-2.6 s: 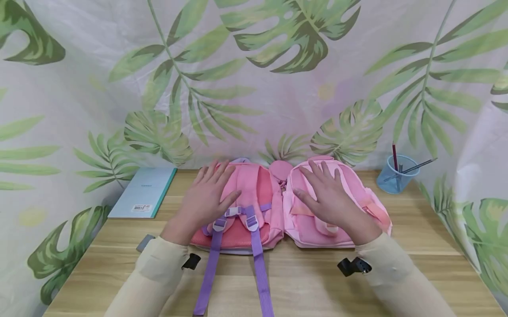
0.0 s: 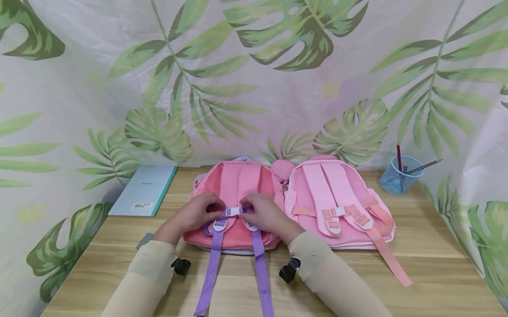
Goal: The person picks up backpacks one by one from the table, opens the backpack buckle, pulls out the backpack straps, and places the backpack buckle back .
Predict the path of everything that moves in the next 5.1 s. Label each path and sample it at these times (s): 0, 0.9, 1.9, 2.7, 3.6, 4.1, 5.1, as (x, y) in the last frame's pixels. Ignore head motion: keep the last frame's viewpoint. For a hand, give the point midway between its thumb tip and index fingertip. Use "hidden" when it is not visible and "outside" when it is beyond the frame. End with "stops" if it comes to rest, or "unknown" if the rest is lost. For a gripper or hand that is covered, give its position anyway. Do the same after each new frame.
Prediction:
right hand: (231, 209) (229, 212) (231, 211) (232, 204) (241, 206) (241, 210) (231, 207)

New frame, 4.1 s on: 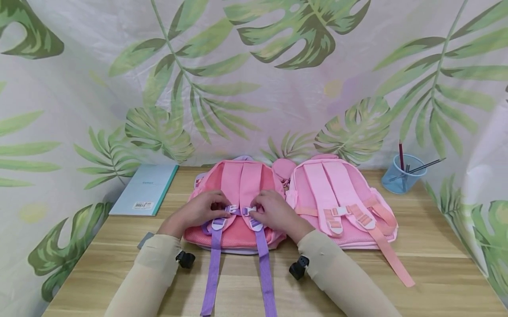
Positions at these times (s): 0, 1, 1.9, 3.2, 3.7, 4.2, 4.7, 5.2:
left hand: (223, 211) (219, 202) (218, 198) stops
right hand: (242, 210) (232, 207) (227, 204) (231, 195) (229, 196) (225, 195) (222, 196) (227, 196)

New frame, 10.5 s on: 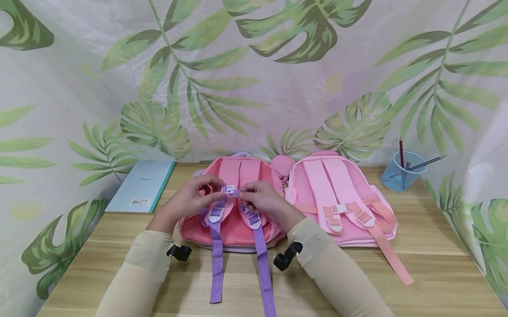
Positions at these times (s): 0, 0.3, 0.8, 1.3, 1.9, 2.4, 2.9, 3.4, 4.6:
left hand: (216, 192) (216, 193) (216, 194) (216, 193) (217, 194) (218, 195) (217, 196) (218, 197) (222, 207)

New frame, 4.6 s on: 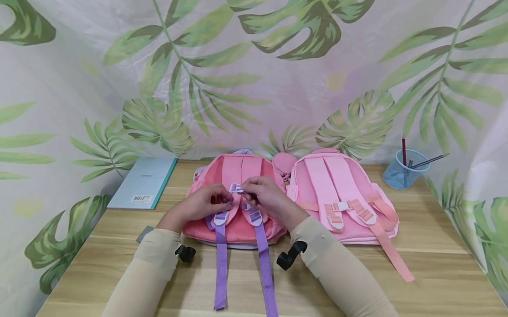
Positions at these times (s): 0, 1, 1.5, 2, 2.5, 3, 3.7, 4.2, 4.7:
left hand: (223, 204) (225, 189) (222, 188) (223, 189) (221, 188) (222, 189) (225, 193) (222, 198) (223, 199)

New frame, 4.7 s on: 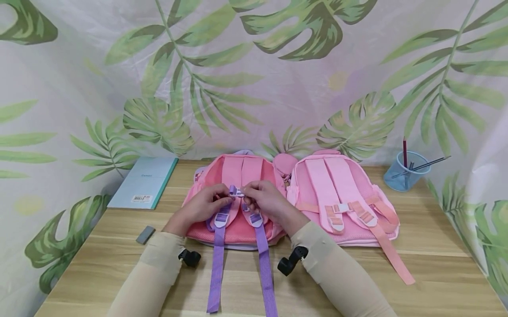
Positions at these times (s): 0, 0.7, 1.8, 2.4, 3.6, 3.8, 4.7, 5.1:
left hand: (224, 200) (224, 202) (227, 186) (227, 188) (227, 190) (227, 189) (227, 197) (227, 198)

